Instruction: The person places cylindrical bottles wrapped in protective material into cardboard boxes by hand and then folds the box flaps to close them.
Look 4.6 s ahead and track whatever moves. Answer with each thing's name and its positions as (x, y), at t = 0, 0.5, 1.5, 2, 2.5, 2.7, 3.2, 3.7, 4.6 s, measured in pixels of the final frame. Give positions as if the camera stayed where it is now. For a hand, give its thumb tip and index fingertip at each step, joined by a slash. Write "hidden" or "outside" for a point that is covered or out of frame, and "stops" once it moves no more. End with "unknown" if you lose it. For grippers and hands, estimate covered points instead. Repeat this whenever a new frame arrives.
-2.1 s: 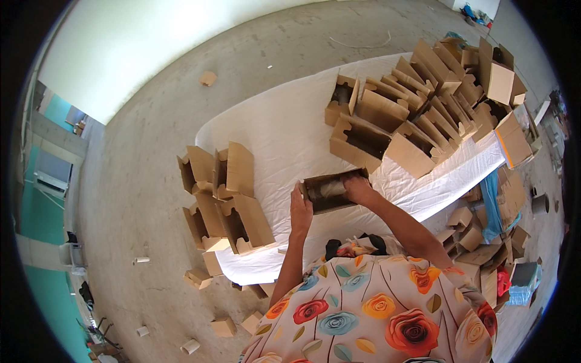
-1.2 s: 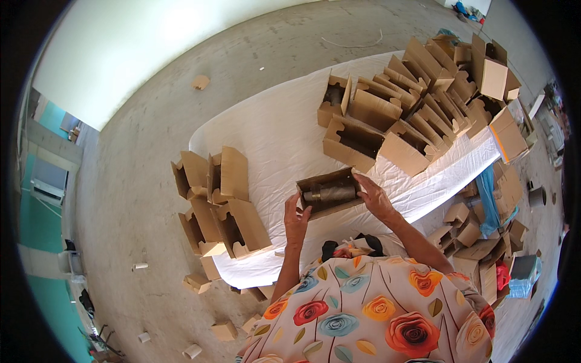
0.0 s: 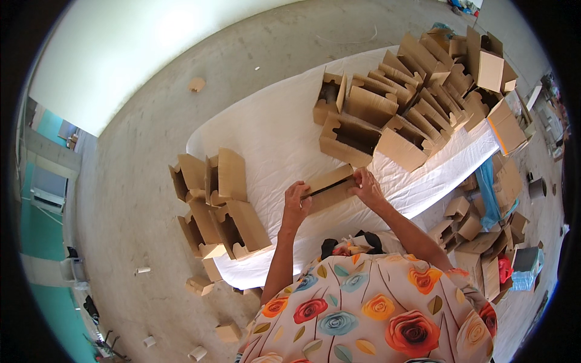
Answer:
brown cardboard box: (330, 189) (332, 187) (259, 162) stops
brown cardboard box: (350, 140) (350, 140) (349, 141) (335, 176) (325, 174) (320, 172) (321, 175) (321, 177) (326, 185)
plastic-wrapped bottle: hidden hidden hidden hidden hidden hidden hidden (413, 150) (318, 190)
left hand: (308, 201)/(308, 188) (321, 213)/(315, 186) (268, 183)/(249, 165) (327, 191)/(323, 185) (321, 201)/(311, 181) (317, 191)/(300, 176) (294, 198)/(291, 190) (300, 202)/(295, 188) (301, 209)/(298, 187)
right hand: (350, 190)/(356, 175) (351, 189)/(356, 175) (359, 153)/(357, 153) (357, 189)/(357, 186) (375, 173)/(376, 163) (412, 137)/(409, 133) (394, 135)/(392, 134) (394, 145)/(398, 142) (334, 187)/(319, 180)

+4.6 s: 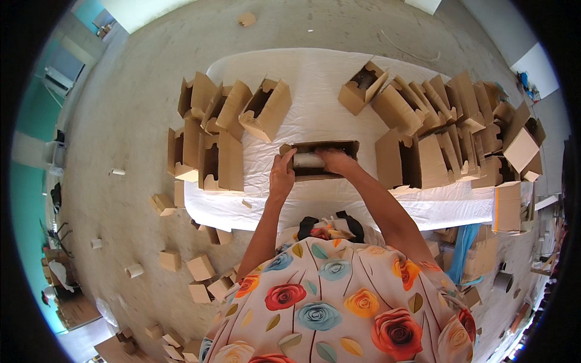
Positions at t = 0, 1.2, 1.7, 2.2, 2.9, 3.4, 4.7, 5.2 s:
plastic-wrapped bottle: (311, 161) (328, 154) (328, 154) (328, 154) (328, 154) (328, 154) (328, 154) hidden
left hand: (287, 170)/(294, 148) (284, 164)/(287, 144) (284, 166)/(275, 141) (290, 170)/(289, 150) (290, 169)/(291, 152) (288, 151)/(288, 143) (311, 158)/(297, 134) (304, 166)/(304, 146)
right hand: (327, 166)/(317, 153) (341, 165)/(353, 144) (340, 165)/(347, 147) (342, 171)/(356, 138) (341, 168)/(342, 167) (342, 178)/(342, 176) (343, 179)/(346, 166) (350, 181)/(352, 171)

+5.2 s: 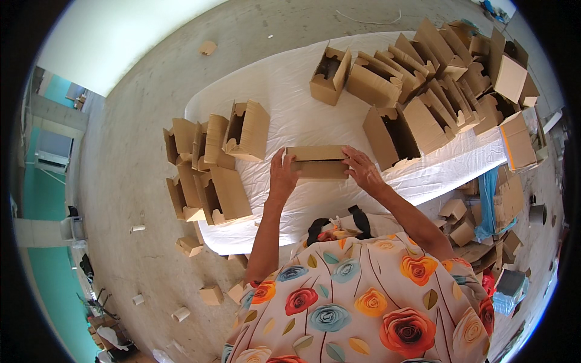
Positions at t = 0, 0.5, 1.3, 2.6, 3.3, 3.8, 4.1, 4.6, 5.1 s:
brown cardboard box: (318, 162) (322, 164) (252, 181) stops
brown cardboard box: (391, 137) (391, 137) (390, 136) (332, 161) (326, 161) (334, 159) (339, 160) (341, 159) (340, 166)
left hand: (299, 174)/(292, 155) (304, 183)/(303, 159) (263, 202)/(238, 195) (319, 178)/(304, 158) (310, 173)/(304, 153) (318, 173)/(309, 154) (319, 173)/(312, 154) (310, 174)/(312, 153) (311, 188)/(311, 169)
right hand: (348, 173)/(346, 163) (346, 175)/(342, 164) (385, 147)/(391, 127) (371, 139)/(370, 136) (376, 280)/(377, 271) (385, 267)/(386, 264) (390, 248)/(391, 245) (361, 112)/(352, 98) (330, 90)/(327, 70)

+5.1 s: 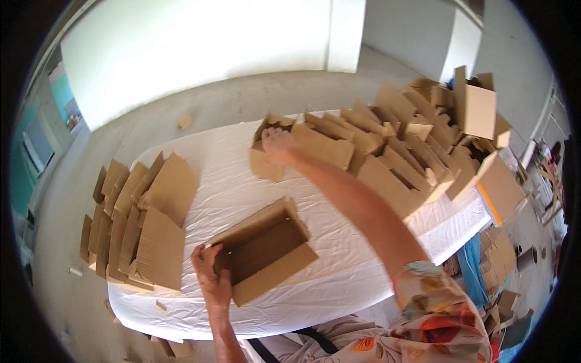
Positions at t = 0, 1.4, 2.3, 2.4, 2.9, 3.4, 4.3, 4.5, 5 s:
brown cardboard box: (263, 250) (280, 262) (283, 260) (283, 260) (283, 260) (275, 264) (272, 277) (275, 272) (269, 269)
brown cardboard box: (271, 148) (311, 163) (305, 174) (301, 179) (293, 189) stops
plastic-wrapped bottle: hidden hidden hidden (279, 178) (319, 144) (269, 257) (201, 194) stops
left hand: (221, 273)/(222, 247) (236, 280)/(235, 259) (279, 198)/(281, 174) (270, 202)/(272, 176) (250, 207)/(245, 181) (237, 282)/(233, 266) (238, 316)/(229, 290) (259, 318)/(251, 291) (251, 295)/(226, 280)
right hand: (267, 161)/(267, 138) (299, 198)/(299, 187) (283, 185)/(282, 172) (284, 186)/(282, 172) (311, 164)/(320, 133) (287, 280)/(263, 247) (327, 278)/(319, 249) (317, 268)/(310, 253) (299, 248)/(305, 216)

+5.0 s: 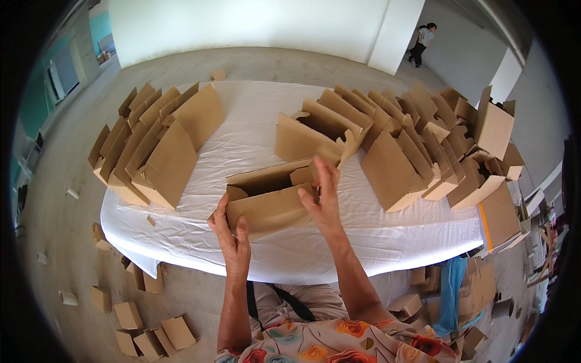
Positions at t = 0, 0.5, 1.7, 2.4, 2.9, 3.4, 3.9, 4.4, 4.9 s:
brown cardboard box: (271, 197) (271, 200) (233, 129) stops
brown cardboard box: (314, 138) (314, 138) (309, 141) (303, 183) stops
brown cardboard box: (340, 116) (340, 116) (340, 116) (340, 116) (340, 116) (340, 116) (336, 126) (342, 132) (340, 132)
left hand: (246, 217)/(227, 198) (238, 209)/(224, 186) (228, 221)/(224, 196) (291, 199)/(289, 197) (284, 212)/(269, 193) stops
right hand: (302, 189)/(316, 159) (294, 206)/(302, 173) (302, 138)/(314, 114) (318, 204)/(325, 199) (346, 192)/(348, 185) (358, 128)/(370, 112) (347, 132)/(347, 128) (361, 129)/(361, 126) (340, 170)/(342, 157)

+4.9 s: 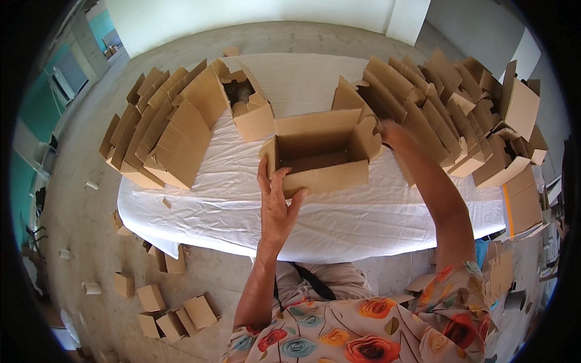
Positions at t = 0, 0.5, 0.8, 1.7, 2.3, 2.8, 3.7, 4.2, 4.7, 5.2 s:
brown cardboard box: (320, 152) (317, 154) (315, 153) (318, 155) (328, 152) (333, 151) (326, 156) (306, 169) (232, 149) (239, 191)
brown cardboard box: (361, 102) (352, 99) (365, 108) (365, 108) (365, 108) (365, 108) (365, 108) (365, 108) (365, 108) (357, 117)
plastic-wrapped bottle: hidden hidden (369, 105) (319, 152) (328, 160) (328, 160) hidden hidden hidden hidden
left hand: (306, 190)/(289, 168) (306, 188)/(289, 167) (305, 187)/(287, 167) (303, 188)/(289, 166) (306, 197)/(289, 167) (295, 178)/(291, 166) (284, 164)/(285, 144) (276, 190)/(253, 159) (238, 192)/(223, 167) outside
right hand: (363, 141)/(364, 127) (353, 127)/(354, 118) (371, 114)/(371, 96) (349, 153)/(337, 139) (385, 153)/(383, 133) (354, 160)/(361, 138) (345, 141)/(348, 132) (332, 190)/(333, 156) (260, 191)/(262, 156) (380, 122)/(388, 100)

